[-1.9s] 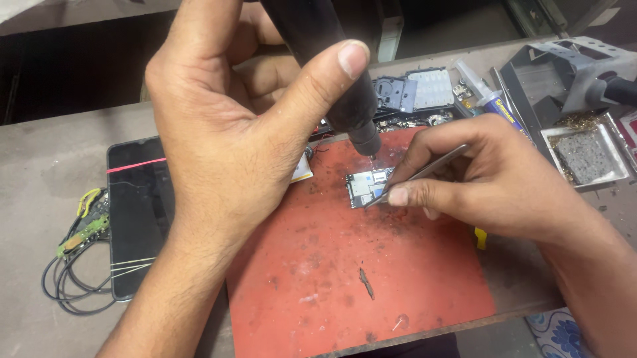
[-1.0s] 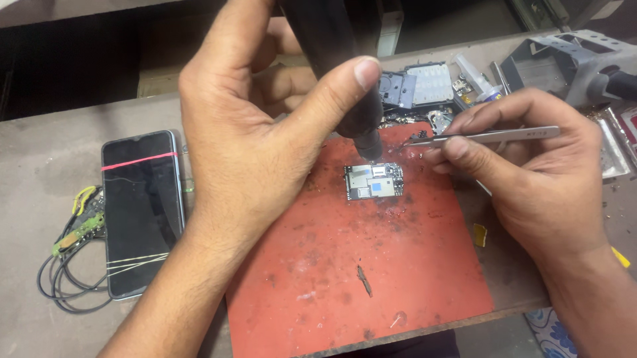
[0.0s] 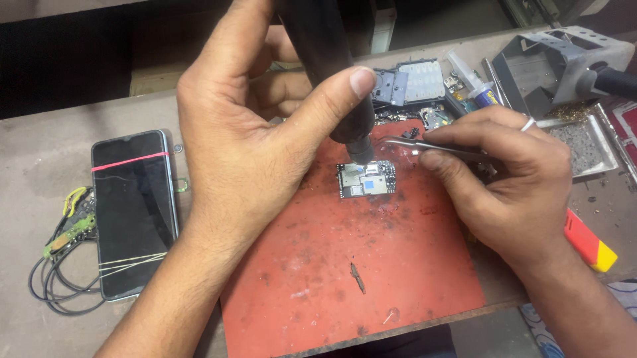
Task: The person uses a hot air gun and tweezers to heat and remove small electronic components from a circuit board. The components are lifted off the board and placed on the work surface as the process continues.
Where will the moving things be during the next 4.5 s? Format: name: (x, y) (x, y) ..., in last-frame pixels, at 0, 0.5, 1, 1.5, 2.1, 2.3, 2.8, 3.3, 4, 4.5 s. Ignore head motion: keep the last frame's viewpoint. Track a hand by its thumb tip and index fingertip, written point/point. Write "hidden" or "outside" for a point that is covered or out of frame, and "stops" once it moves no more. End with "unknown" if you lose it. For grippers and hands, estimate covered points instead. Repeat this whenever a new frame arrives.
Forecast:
black hot air gun: (327, 62) (323, 61) (319, 61) (324, 60) (322, 59) (321, 59) (324, 61) (332, 83) (335, 85) (332, 88)
left hand: (360, 73)/outside (353, 71)/outside (349, 64)/outside (355, 69)/outside (354, 72)/outside (356, 73)/outside (354, 68)/outside (339, 63)/(290, 54) (343, 69)/(305, 50) (349, 69)/(309, 42)
right hand: (428, 154)/(434, 136) (427, 145)/(434, 124) (427, 143)/(432, 129) (432, 145)/(435, 134) (430, 143)/(433, 132) (431, 144)/(433, 131) (425, 151)/(428, 138) (420, 140)/(425, 129) stops

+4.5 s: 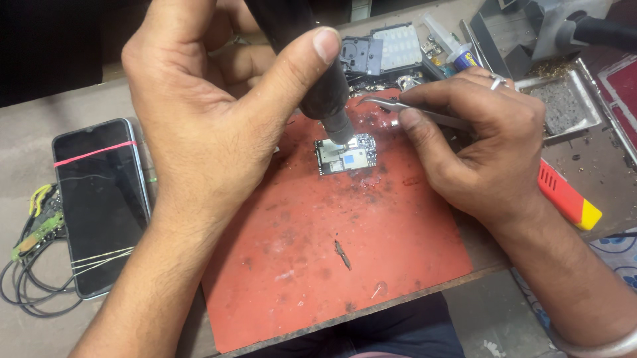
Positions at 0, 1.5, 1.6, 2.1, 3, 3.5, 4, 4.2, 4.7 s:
black hot air gun: (305, 56) (305, 33) (302, 32) (307, 31) stops
curved metal tweezers: (426, 114) (430, 101) stops
left hand: (321, 32)/(275, 4) (336, 46)/outside (337, 45)/outside (341, 44)/outside (346, 46)/outside (348, 54)/outside (349, 53)/outside (351, 52)/outside (351, 51)/outside
right hand: (405, 108)/(409, 97) (411, 95)/(416, 81) (412, 97)/(416, 83) (414, 95)/(419, 85) (414, 96)/(416, 81) (414, 94)/(417, 77) (412, 98)/(416, 82) stops

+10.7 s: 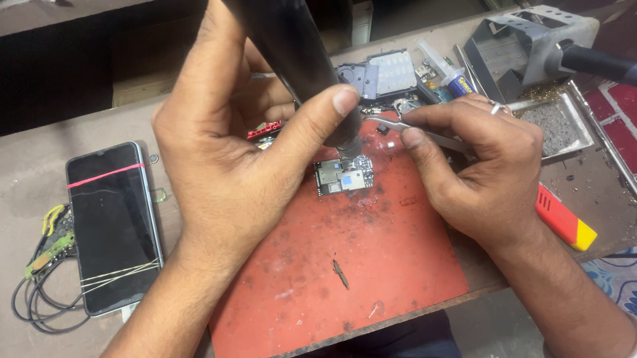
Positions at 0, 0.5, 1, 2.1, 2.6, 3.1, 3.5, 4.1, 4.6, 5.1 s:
black hot air gun: (300, 64) (298, 63) (299, 64) (297, 63) (289, 62) (290, 63) (290, 63) (292, 64) (286, 65) (281, 66)
curved metal tweezers: (428, 135) (427, 135) (427, 140) (419, 152) (417, 163) (417, 164) (417, 164) stops
left hand: (344, 90)/outside (341, 87)/outside (342, 91)/outside (340, 89)/outside (327, 80)/outside (328, 77)/outside (329, 77)/outside (331, 80)/outside (321, 80)/outside (313, 74)/outside
right hand: (409, 128)/(410, 114) (409, 130)/(410, 116) (412, 130)/(408, 119) (404, 147)/(405, 141) (403, 159)/(407, 155) (401, 161)/(406, 158) (401, 163)/(408, 159) (399, 162)/(404, 161) stops

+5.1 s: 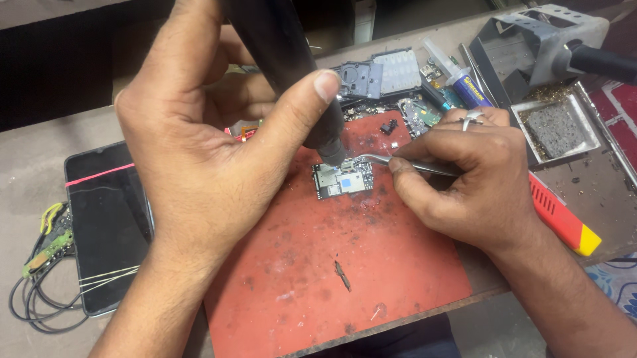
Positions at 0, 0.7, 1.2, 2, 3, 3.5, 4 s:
curved metal tweezers: (418, 165) (416, 167) (414, 171) (426, 156) (459, 139) (422, 169) (421, 172)
tiny silver connector: (347, 166) (347, 166) (346, 167) (360, 143) (380, 133) stops
left hand: (318, 70)/outside (311, 68)/outside (306, 65)/outside (306, 68)/outside (315, 70)/outside (306, 72)/outside (314, 73)/outside
right hand: (403, 163)/(409, 163) (402, 165)/(407, 167) (399, 171)/(405, 174) (411, 146)/(413, 146) (434, 124)/(439, 117) (411, 160)/(412, 157) (408, 170)/(415, 165)

